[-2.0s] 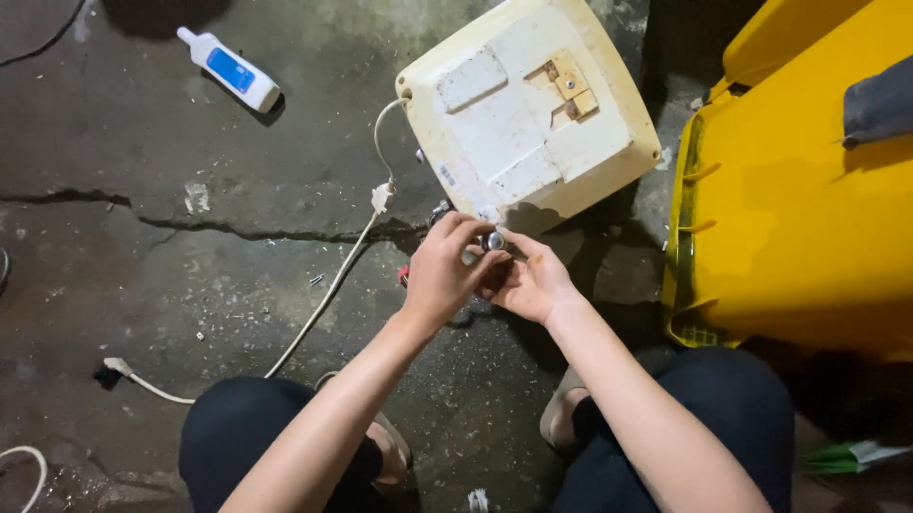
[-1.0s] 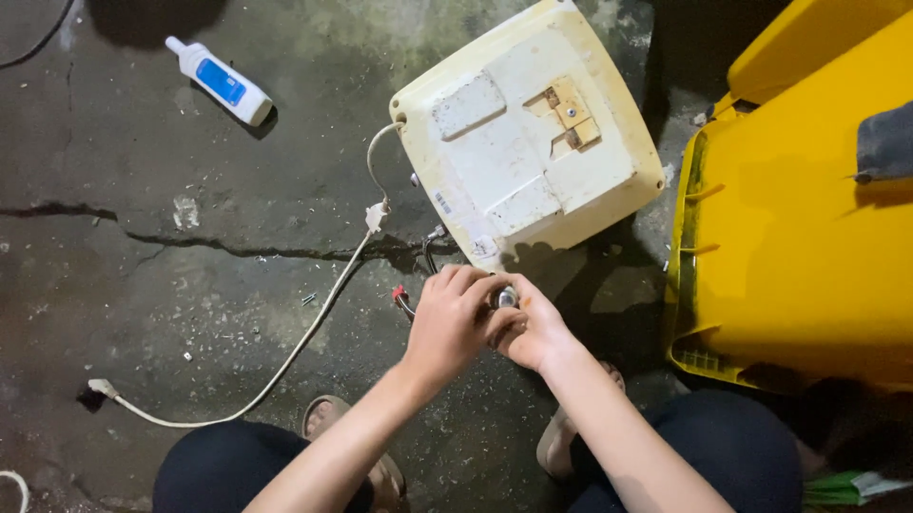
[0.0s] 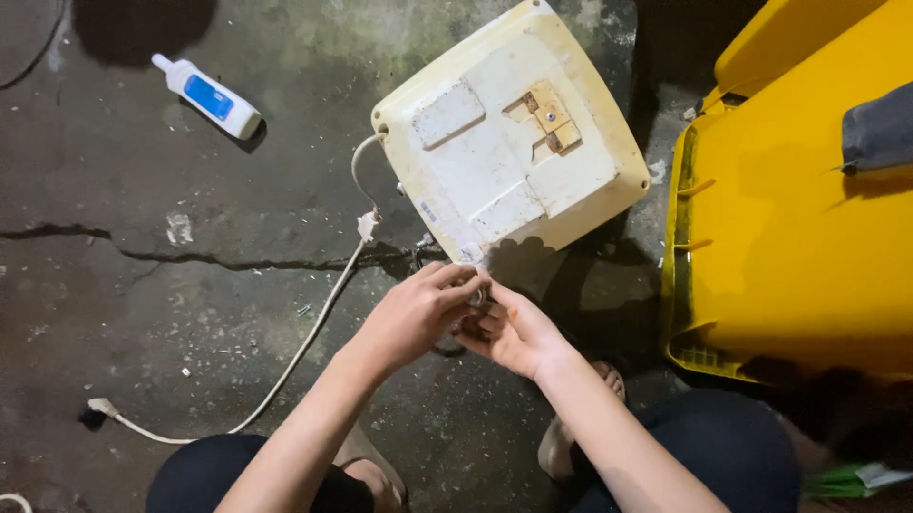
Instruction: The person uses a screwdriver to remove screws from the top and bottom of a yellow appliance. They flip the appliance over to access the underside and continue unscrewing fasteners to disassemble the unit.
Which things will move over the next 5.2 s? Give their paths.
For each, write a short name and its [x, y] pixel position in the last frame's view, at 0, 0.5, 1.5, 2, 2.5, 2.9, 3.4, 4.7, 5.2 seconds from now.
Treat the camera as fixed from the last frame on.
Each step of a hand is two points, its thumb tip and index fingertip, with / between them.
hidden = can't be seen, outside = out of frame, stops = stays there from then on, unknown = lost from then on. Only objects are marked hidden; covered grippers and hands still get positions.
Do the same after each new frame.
grey and blue screwdriver: [479, 296] [484, 310] [489, 296] [490, 294] [482, 303] [491, 311] [476, 301] [478, 313] [485, 289]
left hand: [468, 309]/[485, 280] [471, 330]/[495, 302] [496, 307]/[489, 276] [499, 302]/[485, 279] [502, 319]/[485, 282] [490, 323]/[503, 297] [485, 316]/[496, 285] [493, 314]/[471, 337] [487, 324]/[460, 285]
right hand: [488, 268]/[472, 296] [492, 268]/[471, 296] [499, 269]/[483, 291] [499, 271]/[490, 292] [500, 280]/[483, 299] [491, 275]/[483, 293] [483, 269]/[473, 293] [471, 284]/[473, 314] [490, 269]/[482, 289]

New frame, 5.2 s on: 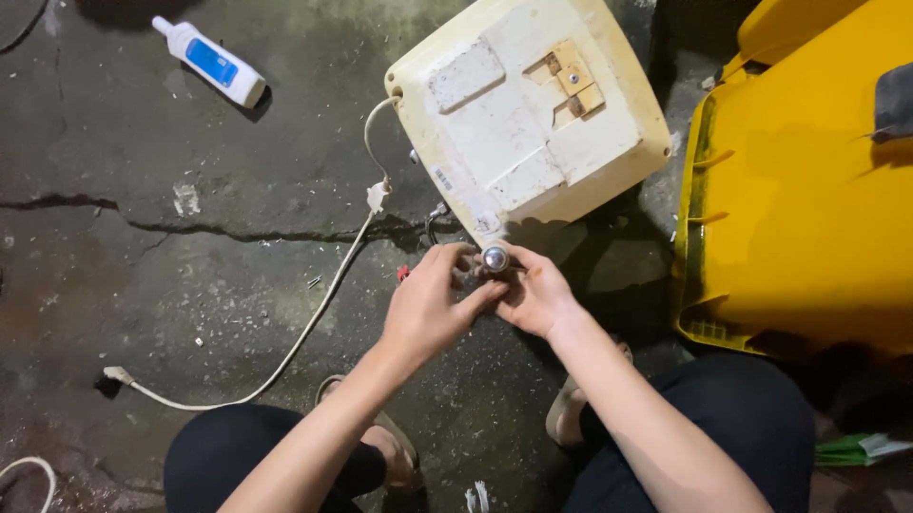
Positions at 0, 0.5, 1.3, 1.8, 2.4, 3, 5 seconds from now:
grey and blue screwdriver: [494, 259] [496, 261] [500, 255] [525, 241] [591, 242] [511, 257] hidden
left hand: [495, 295]/[467, 256] [493, 276]/[482, 264] [427, 232]/[411, 208] [419, 240]/[409, 224] [417, 285]/[416, 269] [392, 276]/[392, 260] [313, 293]/[309, 287]
right hand: [499, 239]/[489, 260] [522, 275]/[513, 239] [482, 270]/[499, 244] [502, 251]/[535, 241] [634, 210]/[657, 223] [555, 238]/[547, 253] unknown

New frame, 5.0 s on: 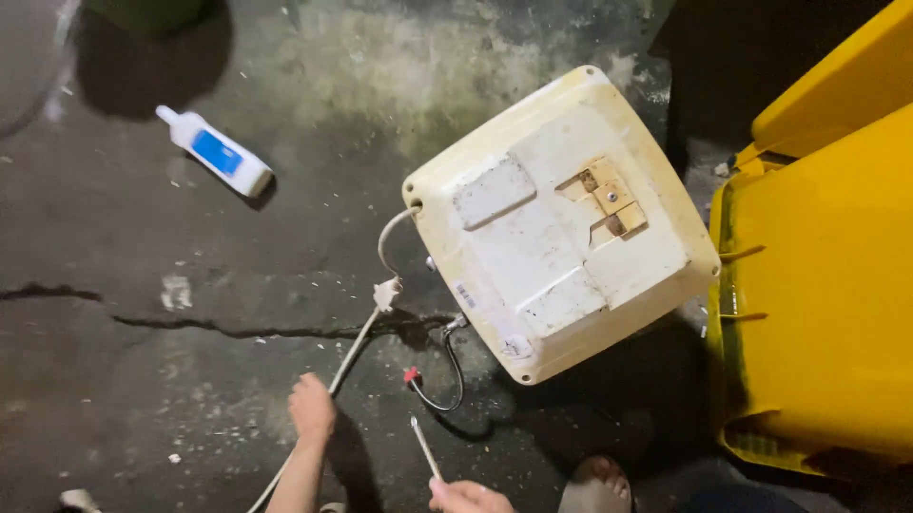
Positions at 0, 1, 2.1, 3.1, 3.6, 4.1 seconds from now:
grey and blue screwdriver: hidden [524, 498] [509, 489] [501, 481] [486, 480] [483, 471]
small silver screw: hidden [469, 369] [421, 393] [402, 390] [399, 388] [398, 378]
left hand: [316, 392]/[312, 386] [461, 404]/[454, 371] [417, 390]/[417, 361] [419, 395]/[408, 363] [419, 395]/[406, 373] [421, 384]/[424, 387]

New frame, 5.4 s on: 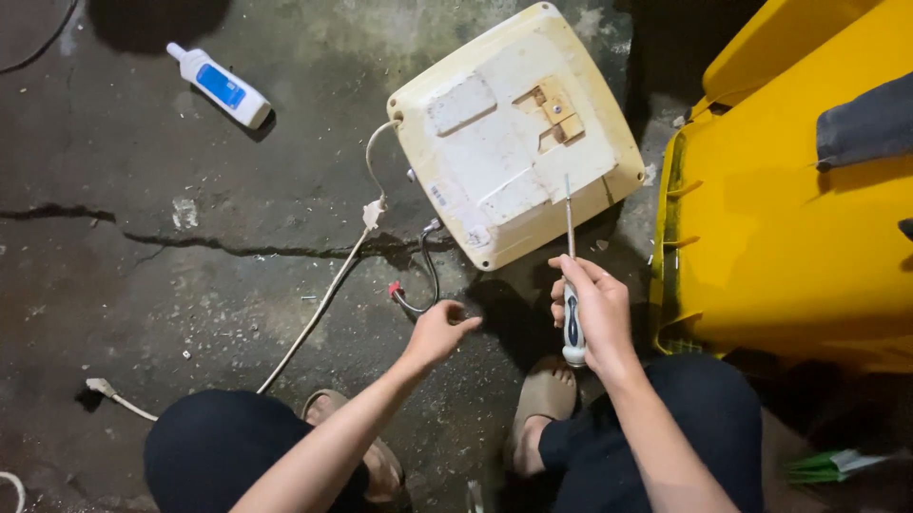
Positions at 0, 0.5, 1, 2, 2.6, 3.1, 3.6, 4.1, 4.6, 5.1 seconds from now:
grey and blue screwdriver: [572, 285] [564, 264] [571, 265] [600, 300] [563, 438] [552, 455] [549, 456] [545, 441] [555, 418] [554, 408]
cream-yellow square appliance: [516, 135] [516, 135] [516, 135] [507, 247] [532, 254] stops
braided metal hose with red nut: [434, 296] [437, 294] [334, 222] [289, 249] [359, 282] stops
small silver screw: [566, 182] [568, 163] [582, 164] [606, 209] [552, 344] [546, 366] [540, 371] [540, 367] hidden hidden
left hand: [479, 321]/[463, 311] [454, 292]/[433, 297] [335, 223]/[333, 231] [310, 265]/[290, 255] [488, 429]/[480, 419] [515, 451]/[507, 444] [514, 449]/[507, 442] [511, 448]/[507, 440] [542, 456]/[569, 399] [575, 460]/[585, 417]
right hand: [565, 259]/[554, 265] [560, 241]/[548, 246] [572, 234]/[561, 241] [601, 270]/[588, 275] [563, 411]/[546, 417] [553, 429]/[535, 437] [551, 428]/[529, 436] [549, 416]/[529, 420] [551, 386]/[532, 395] [549, 384]/[526, 384]

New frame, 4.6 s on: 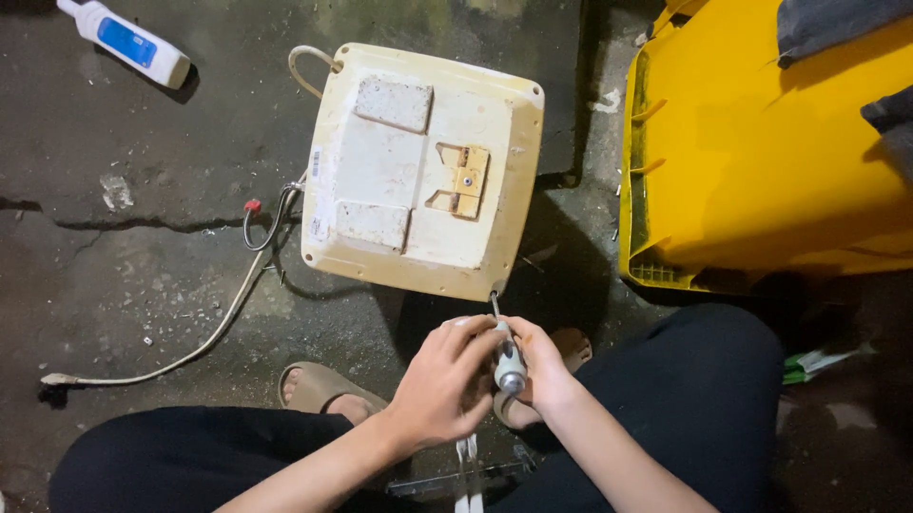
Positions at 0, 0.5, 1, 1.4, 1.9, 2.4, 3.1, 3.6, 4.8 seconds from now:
grey and blue screwdriver: [505, 349] [504, 340] [499, 299] [491, 278] [507, 303] [502, 295] [496, 301] [493, 305] [509, 312]
left hand: [487, 388]/[504, 327] [517, 385]/[520, 341] [486, 309]/[512, 278] [495, 290]/[515, 256] [509, 323]/[527, 298] [502, 310]/[523, 290] [500, 334]/[516, 307] [499, 323]/[505, 293] [515, 330]/[531, 302]
right hand: [506, 319]/[489, 331] [506, 318]/[483, 323] [491, 314]/[493, 299] [499, 299]/[497, 291] [493, 298]/[494, 290] [499, 292]/[502, 292] [490, 304]/[492, 296] [497, 305]/[491, 287] [510, 327]/[495, 285]

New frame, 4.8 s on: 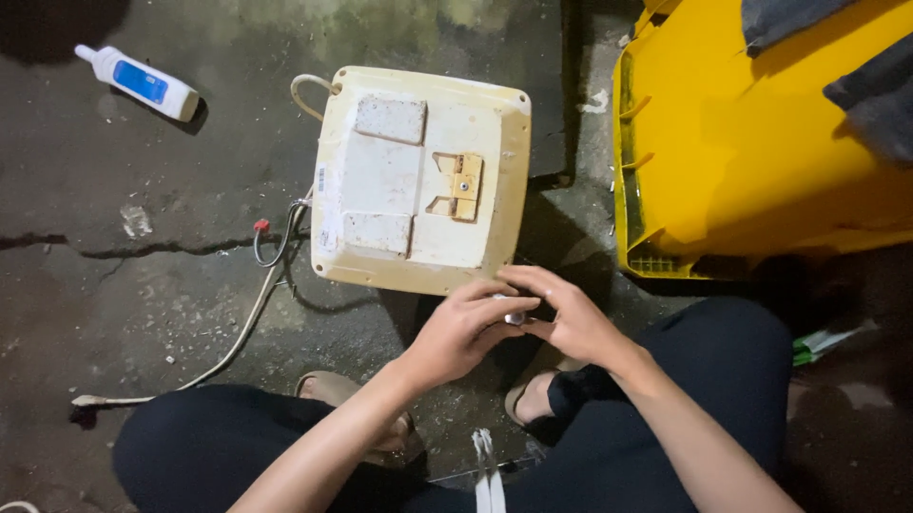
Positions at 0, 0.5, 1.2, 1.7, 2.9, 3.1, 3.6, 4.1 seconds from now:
left hand: [519, 328]/[532, 300] [508, 314]/[519, 288] [506, 308]/[521, 293] [513, 324]/[527, 295] [500, 330]/[525, 297] [514, 325]/[519, 288] [526, 319]/[529, 286] [519, 318]/[536, 299]
right hand: [514, 328]/[498, 288] [496, 321]/[494, 291] [496, 322]/[493, 282] [506, 326]/[497, 306] [506, 330]/[486, 276] [506, 319]/[494, 284] [522, 328]/[513, 309] [517, 319]/[508, 301]

